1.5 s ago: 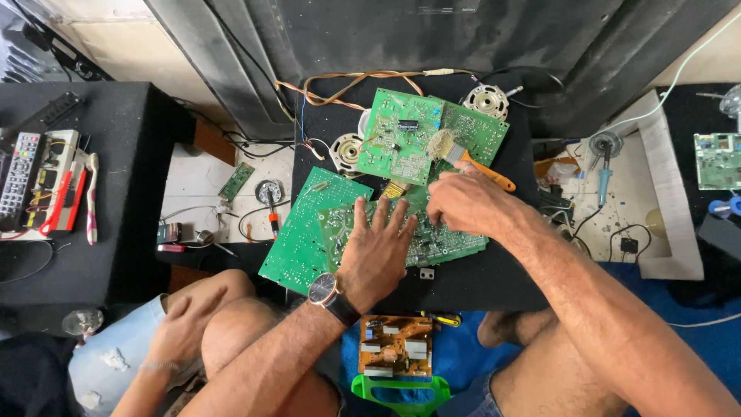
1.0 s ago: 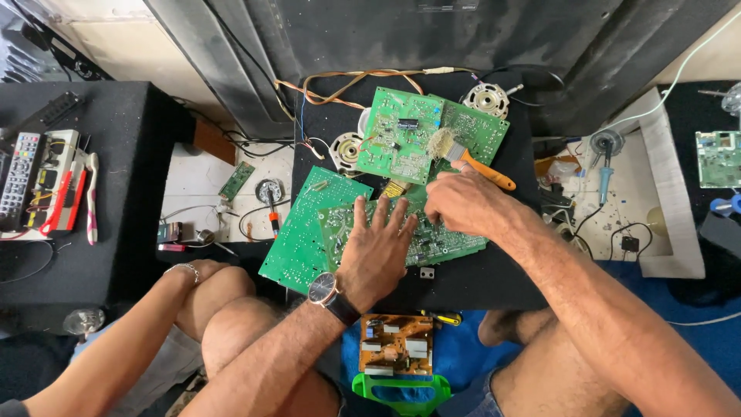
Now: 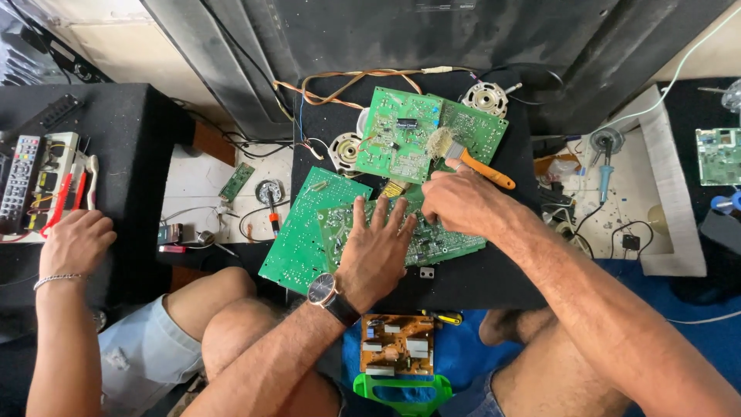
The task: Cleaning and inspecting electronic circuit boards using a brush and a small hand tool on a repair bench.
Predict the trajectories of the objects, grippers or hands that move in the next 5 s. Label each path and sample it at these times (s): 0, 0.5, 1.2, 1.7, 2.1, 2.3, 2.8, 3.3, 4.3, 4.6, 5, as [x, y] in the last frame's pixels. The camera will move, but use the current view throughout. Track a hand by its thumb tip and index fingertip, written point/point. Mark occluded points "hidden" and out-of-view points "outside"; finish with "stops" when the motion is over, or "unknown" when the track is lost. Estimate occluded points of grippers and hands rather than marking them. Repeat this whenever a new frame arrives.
thin dark metal scraping tool: [435, 220] [430, 222] [441, 213] [441, 197] [436, 197] [440, 198] [442, 199] [439, 202] [445, 205] [441, 210] [440, 212]
left hand: [401, 274]/[413, 220] [401, 272]/[413, 220] [404, 274]/[415, 219] [405, 258]/[417, 214] [405, 260]/[417, 213] [408, 266]/[416, 213] [406, 264]/[416, 213] [407, 267]/[417, 214] [406, 262]/[418, 214] [402, 275]/[411, 220] [403, 276]/[413, 221]
right hand: [439, 210]/[433, 218] [436, 216]/[432, 221] [442, 214]/[446, 224] [448, 205]/[441, 201] [427, 208]/[439, 202] [429, 209]/[442, 200] [421, 206]/[446, 205] [419, 210]/[445, 210] [433, 211]/[450, 214] [429, 213]/[444, 222] [421, 218]/[445, 219]

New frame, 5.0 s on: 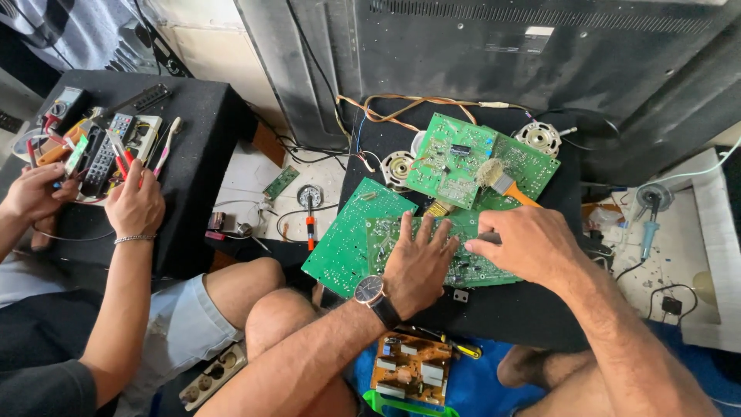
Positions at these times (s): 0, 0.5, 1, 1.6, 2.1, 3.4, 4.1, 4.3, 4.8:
thin dark metal scraping tool: [489, 237] [500, 248] [510, 244] [499, 246] [501, 245] [497, 247] stops
left hand: [439, 294]/[456, 243] [439, 292]/[458, 241] [446, 288]/[469, 247] [450, 286]/[478, 258] stops
right hand: [468, 240]/[492, 245] [494, 257]/[496, 251] [506, 247]/[498, 251] [499, 247]/[486, 250] [497, 249]/[492, 250] [493, 251]/[490, 253] stops

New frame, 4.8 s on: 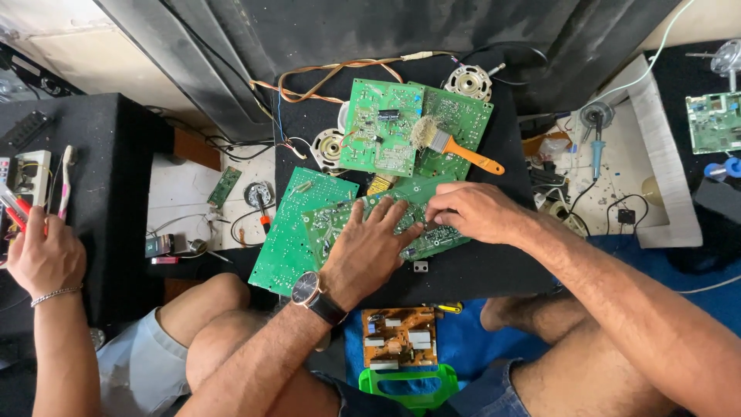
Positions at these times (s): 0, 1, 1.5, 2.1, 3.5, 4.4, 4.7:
right hand: [434, 218]/[433, 223] [432, 210]/[431, 218] [432, 213]/[431, 216] [431, 215]/[427, 220] [431, 211]/[422, 215] stops

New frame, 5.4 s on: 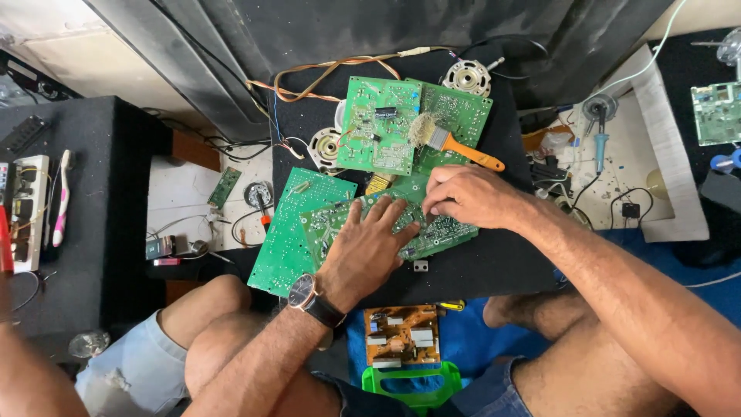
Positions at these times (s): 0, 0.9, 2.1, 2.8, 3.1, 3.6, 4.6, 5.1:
orange-handled paint brush: [453, 144] [453, 144] [453, 144] [453, 144] [434, 136] [444, 128] [469, 167] [444, 204]
long olive-green circuit board: [399, 224] [397, 226] [391, 227] stops
thin dark metal scraping tool: [437, 206] [438, 172] [429, 201] [398, 167] [366, 164] [350, 192] [354, 199] [352, 201]
left hand: [398, 262]/[417, 229] [387, 225]/[394, 191] [367, 242]/[367, 183] [401, 191]/[383, 206] [364, 186]/[341, 202] [344, 216]/[338, 215] stops
right hand: [434, 210]/[423, 213] [423, 184]/[421, 186] [433, 206]/[424, 206] [393, 171]/[391, 159] [431, 142]/[442, 131] [454, 145]/[461, 141] [486, 160]/[482, 168] [463, 194]/[454, 199]

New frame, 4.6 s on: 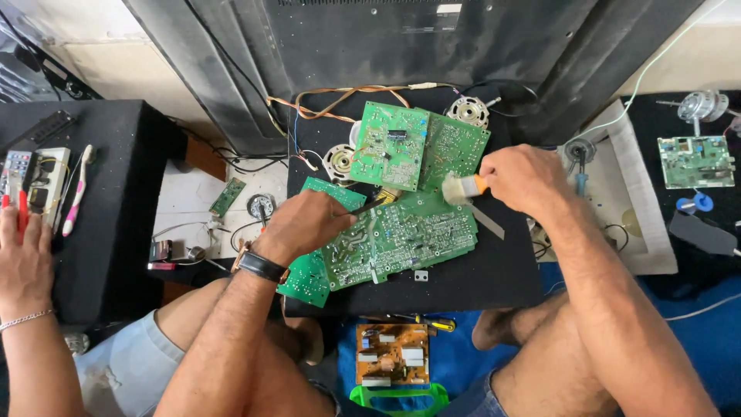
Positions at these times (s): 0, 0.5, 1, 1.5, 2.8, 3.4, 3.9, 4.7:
orange-handled paint brush: [472, 185] [450, 214] [476, 215] [484, 177] [461, 197] [447, 210] [466, 168] [467, 248]
right hand: [486, 181]/[481, 189] [465, 209]/[457, 215] [488, 210]/[482, 215] [496, 177]/[489, 178] [475, 192]/[462, 192] [461, 203]/[450, 198] [480, 166]/[474, 164] [475, 236]/[471, 243]

